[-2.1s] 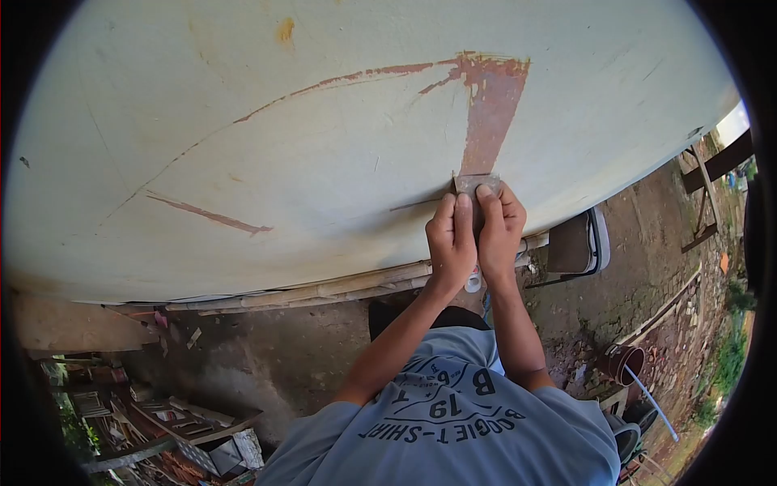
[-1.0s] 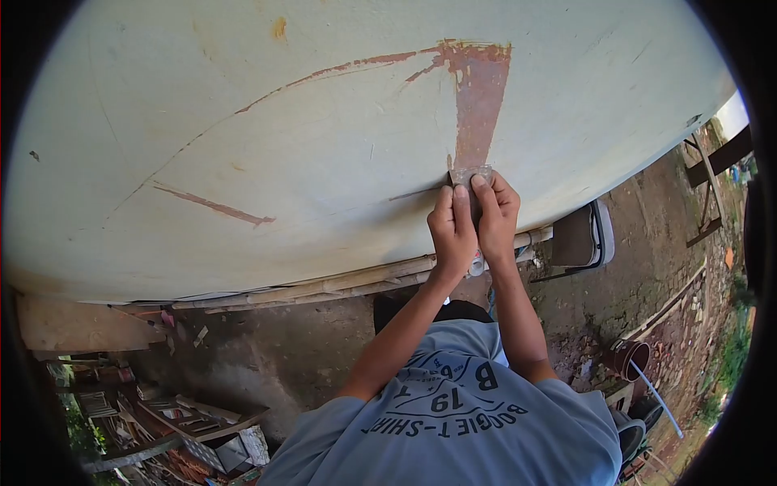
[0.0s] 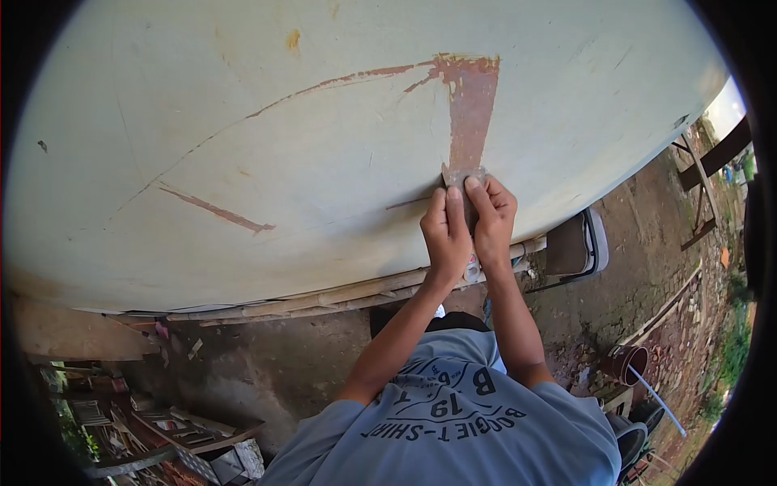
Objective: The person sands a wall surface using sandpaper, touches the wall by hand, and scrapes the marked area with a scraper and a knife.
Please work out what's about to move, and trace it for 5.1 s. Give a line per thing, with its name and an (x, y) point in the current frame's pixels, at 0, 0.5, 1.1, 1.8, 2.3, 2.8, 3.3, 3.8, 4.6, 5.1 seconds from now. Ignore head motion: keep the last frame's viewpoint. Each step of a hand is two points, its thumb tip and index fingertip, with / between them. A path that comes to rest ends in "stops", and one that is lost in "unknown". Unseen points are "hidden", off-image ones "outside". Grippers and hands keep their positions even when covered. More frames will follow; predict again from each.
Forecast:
metal scraper with yellow wooden handle: (470, 211) (471, 214) (471, 213) (475, 204) (478, 190) (475, 211) (474, 211) (478, 201) (479, 199) (476, 206)
left hand: (453, 191)/(457, 212) (455, 188)/(458, 211) (456, 186)/(461, 207) (457, 174)/(462, 199) (457, 151)/(460, 183) (457, 186)/(458, 207) (457, 184)/(464, 205) (457, 177)/(462, 200) (460, 171)/(466, 193) (459, 179)/(466, 199)
right hand: (473, 180)/(469, 200) (475, 175)/(472, 197) (475, 175)/(472, 198) (480, 161)/(475, 186) (484, 143)/(474, 166) (477, 173)/(473, 195) (476, 171)/(476, 199) (481, 163)/(480, 192) (482, 156)/(478, 183) (478, 166)/(476, 191)

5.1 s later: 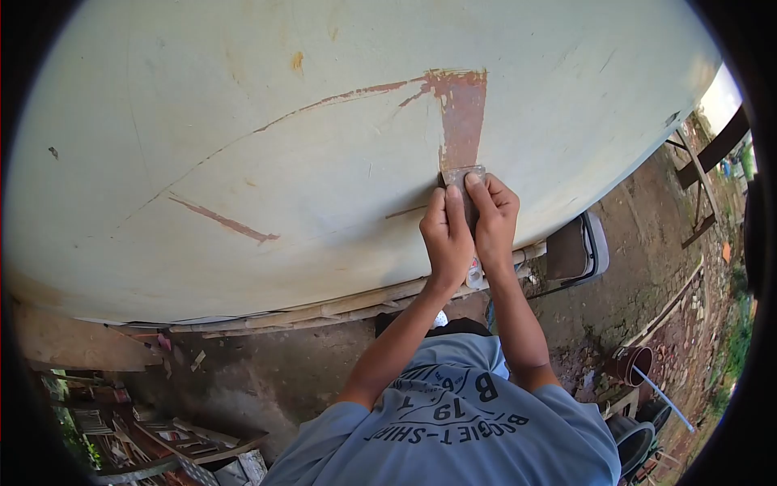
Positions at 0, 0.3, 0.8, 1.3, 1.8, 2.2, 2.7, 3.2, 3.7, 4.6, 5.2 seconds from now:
metal scraper with yellow wooden handle: (471, 213) (469, 212) (473, 202) (478, 189) (474, 192) (479, 184) (475, 223) (514, 320) (501, 314) (439, 266) (571, 157)
left hand: (454, 187)/(461, 206) (451, 183)/(457, 205) (455, 174)/(461, 200) (453, 161)/(461, 186) (454, 158)/(457, 187) (454, 149)/(457, 184) (458, 188)/(464, 210) (495, 225)/(482, 153) (451, 282)/(452, 280) (404, 288)/(405, 269) (282, 233)/(271, 218)
right hand: (472, 173)/(471, 197) (471, 170)/(470, 197) (476, 161)/(473, 188) (477, 152)/(471, 181) unknown

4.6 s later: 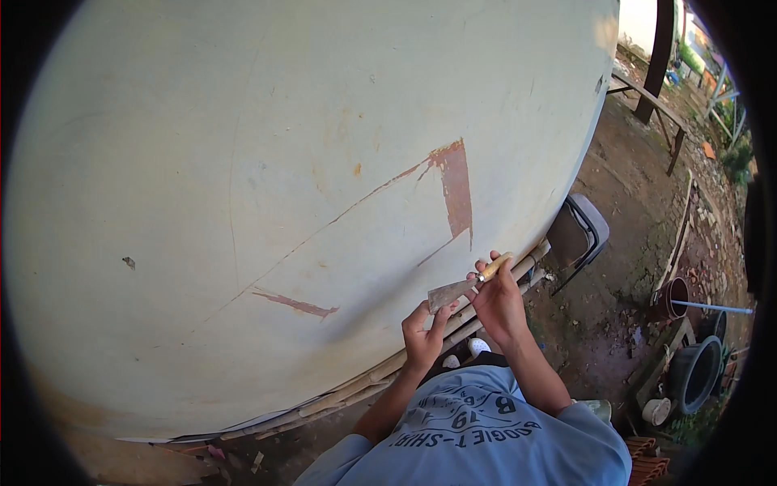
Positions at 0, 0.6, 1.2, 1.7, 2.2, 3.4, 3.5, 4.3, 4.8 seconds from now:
metal scraper with yellow wooden handle: (471, 283) (528, 170) (514, 177) (513, 174) (525, 181) (529, 190) (521, 190) (513, 183) (516, 183)
left hand: (451, 310)/(446, 297) (355, 296)/(348, 284) (357, 288)/(351, 276) stops
right hand: (514, 259)/(490, 255) (593, 159)/(597, 134) (585, 189)/(588, 167) (584, 193)/(587, 174) (591, 198)/(595, 177) (595, 207)/(594, 182) (599, 206)/(597, 186) (572, 195)/(581, 175) (581, 197)/(584, 174)

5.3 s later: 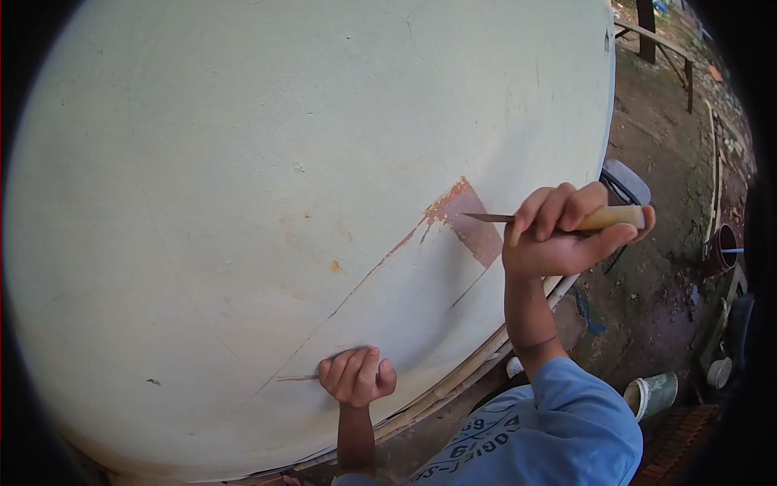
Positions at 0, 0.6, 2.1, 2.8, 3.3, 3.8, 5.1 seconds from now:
metal scraper with yellow wooden handle: (550, 219) (531, 219) (553, 229) (550, 217) (567, 204) (569, 202) (529, 204)
right hand: (630, 232)/(628, 189) (615, 222)/(615, 186) (625, 235)/(632, 211) (623, 218)/(628, 195) (639, 210)/(643, 189) (654, 212)/(656, 188) (608, 196)/(614, 166)

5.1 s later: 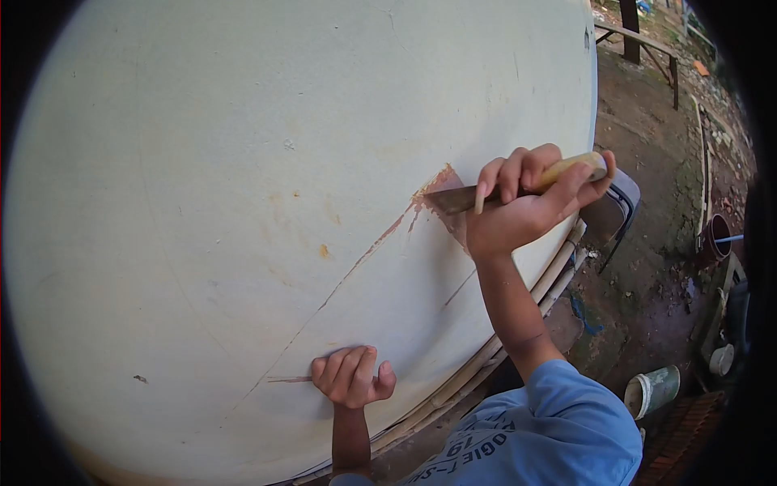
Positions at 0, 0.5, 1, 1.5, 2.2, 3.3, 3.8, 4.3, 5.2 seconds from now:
metal scraper with yellow wooden handle: (514, 186) (511, 193) (521, 200) (522, 201) (510, 212) (547, 192) (519, 187) (505, 187) (515, 199)
right hand: (590, 170)/(594, 142) (587, 173)/(595, 144) (604, 194)/(611, 156) (610, 186)/(618, 154) (590, 199)/(598, 158) (640, 194)/(645, 158) (600, 174)/(618, 134) (543, 154)/(587, 129) (559, 175)/(620, 155)

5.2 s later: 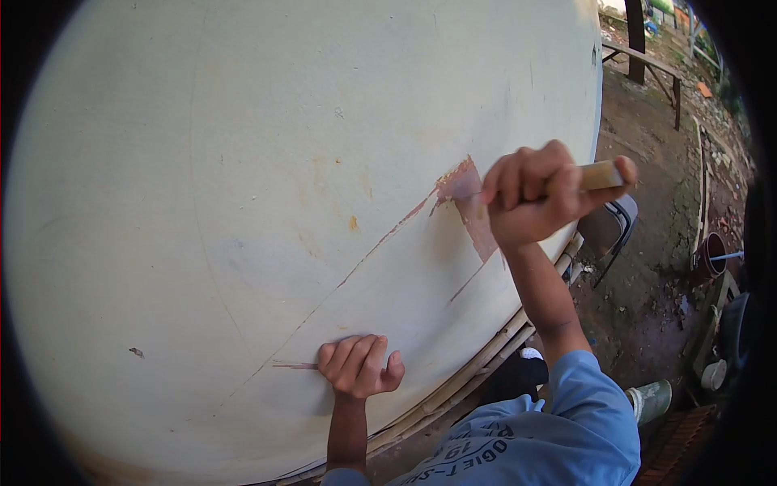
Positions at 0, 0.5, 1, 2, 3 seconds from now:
metal scraper with yellow wooden handle: (534, 186) (538, 188) (541, 186) (559, 188) (530, 191)
right hand: (573, 164)/(625, 151) (562, 161)/(620, 154) (568, 160)/(626, 152) (585, 161)/(642, 162) (556, 157)/(616, 149)

